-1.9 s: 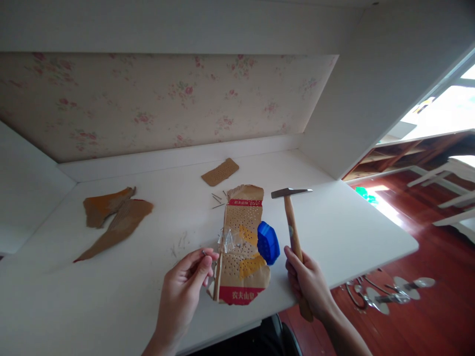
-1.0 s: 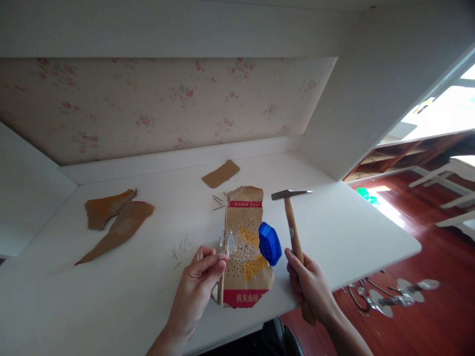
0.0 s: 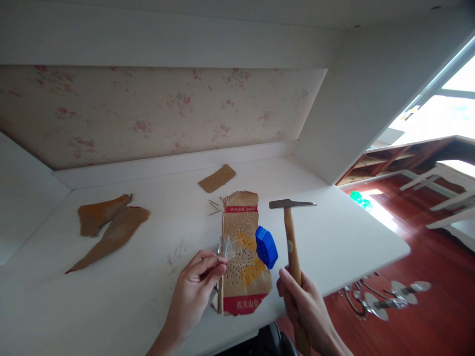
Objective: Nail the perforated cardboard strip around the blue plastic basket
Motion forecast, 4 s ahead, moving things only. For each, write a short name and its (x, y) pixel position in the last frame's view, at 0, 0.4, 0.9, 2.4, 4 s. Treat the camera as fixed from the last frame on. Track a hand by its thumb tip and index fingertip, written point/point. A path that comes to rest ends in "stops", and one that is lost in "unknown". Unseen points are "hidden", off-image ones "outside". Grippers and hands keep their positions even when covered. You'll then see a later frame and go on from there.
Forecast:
wooden-handled hammer: (292, 255) (299, 262) (311, 231) (303, 236) (314, 229)
perforated cardboard strip with red bands: (243, 255) (247, 257) (258, 236) (256, 228) (265, 229)
blue plastic basket: (266, 246) (266, 243) (243, 255) (242, 245) hidden
small metal nail: (225, 261) (227, 264) (251, 248) (261, 248) (277, 251)
left hand: (223, 266)/(226, 266) (229, 268)/(230, 269) (249, 251)/(251, 250) (261, 249)/(263, 251) (276, 252)/(280, 255)
right hand: (282, 267)/(287, 289) (273, 282)/(290, 296) (293, 250)/(307, 257) (288, 248)/(299, 255) (300, 246)/(310, 248)

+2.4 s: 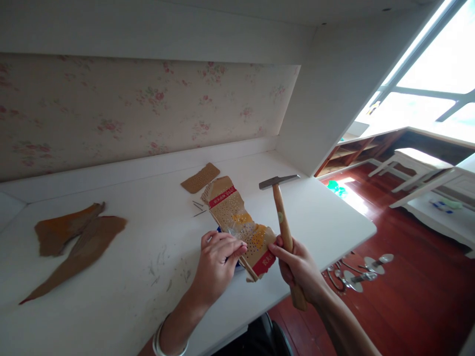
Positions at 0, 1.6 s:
wooden-handled hammer: (284, 228) (294, 220)
small metal nail: (244, 245) (260, 247)
left hand: (244, 247)/(246, 248) (260, 248)/(263, 250)
right hand: (270, 242)/(281, 247) (281, 239)/(291, 240)

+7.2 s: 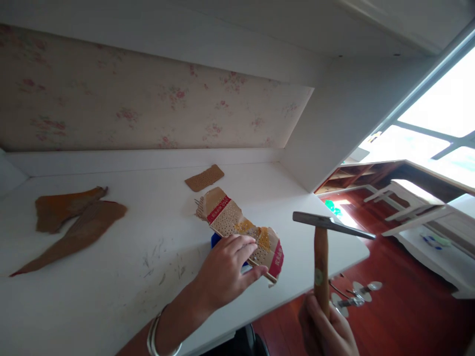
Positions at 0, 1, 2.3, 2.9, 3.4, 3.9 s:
wooden-handled hammer: (321, 279) (271, 228) (252, 204) (251, 201) (247, 203) (247, 205)
perforated cardboard strip with red bands: (240, 230) (163, 216) stops
blue plastic basket: (223, 247) (137, 231) stops
left hand: (263, 268)/(260, 248) (161, 252)/(158, 256) (211, 223)/(214, 212) (204, 231)/(210, 223) (213, 240)/(216, 234) unknown
right hand: (308, 287)/(311, 315) (270, 241)/(273, 247) (245, 208)/(251, 215) (244, 206)/(248, 211) (240, 208)/(246, 213) (240, 210)/(246, 215)

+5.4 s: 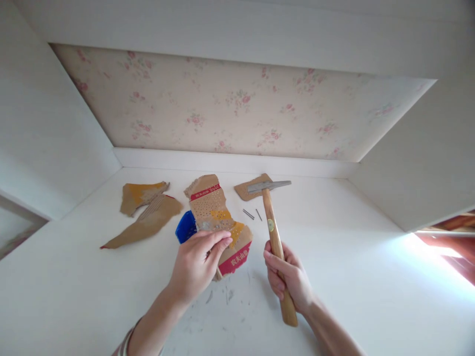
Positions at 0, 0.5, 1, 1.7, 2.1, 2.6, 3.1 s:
wooden-handled hammer: (274, 237) (274, 238) (276, 241) (274, 244) (268, 238) (261, 236) (264, 239)
blue plastic basket: (188, 229) (188, 229) (188, 229) (188, 229) (204, 244) (198, 228) (195, 227)
small metal nail: (230, 235) (229, 233) (232, 231) (223, 231) (203, 222) (217, 231) (226, 236)
left hand: (226, 241)/(229, 236) (226, 238)/(229, 234) (228, 241)/(233, 234) (216, 231)/(216, 228) (195, 218)/(196, 218) (214, 236)/(218, 232) (225, 240)/(227, 236)
right hand: (265, 250)/(269, 254) (264, 251)/(269, 255) (267, 254)/(270, 260) (263, 257)/(268, 270) (248, 242)/(259, 252) (241, 237)/(254, 247) (248, 238)/(255, 251)

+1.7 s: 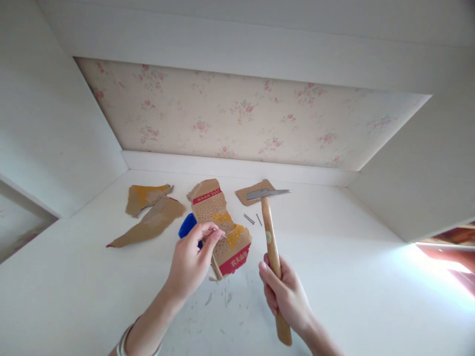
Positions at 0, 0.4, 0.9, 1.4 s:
wooden-handled hammer: (272, 249) (267, 243) (260, 240) (263, 244)
blue plastic basket: (190, 229) (204, 247) (199, 231) (196, 230)
small metal nail: (223, 234) (205, 225) (218, 234) (226, 239)
left hand: (217, 234)/(217, 232) (197, 221)/(198, 221) (215, 239)/(219, 235) (225, 243)/(227, 239)
right hand: (261, 261)/(265, 274) (247, 246)/(257, 256) (241, 241)/(253, 252) (247, 242)/(254, 255)

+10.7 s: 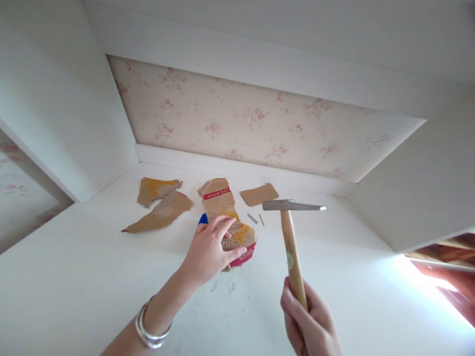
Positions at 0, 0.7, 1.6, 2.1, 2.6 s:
wooden-handled hammer: (292, 263) (311, 238) (305, 236) stops
perforated cardboard strip with red bands: (226, 222) (246, 227) stops
blue plastic basket: (205, 223) (210, 243) stops
small metal nail: (253, 218) (253, 218) (264, 211) (247, 228) (242, 230)
left hand: (242, 246)/(237, 221) (257, 216)/(258, 218) (264, 214)/(265, 214) (255, 231)/(250, 232) (246, 235)/(242, 236)
right hand: (283, 283)/(285, 302) (303, 235)/(302, 247) (297, 234)/(298, 247) stops

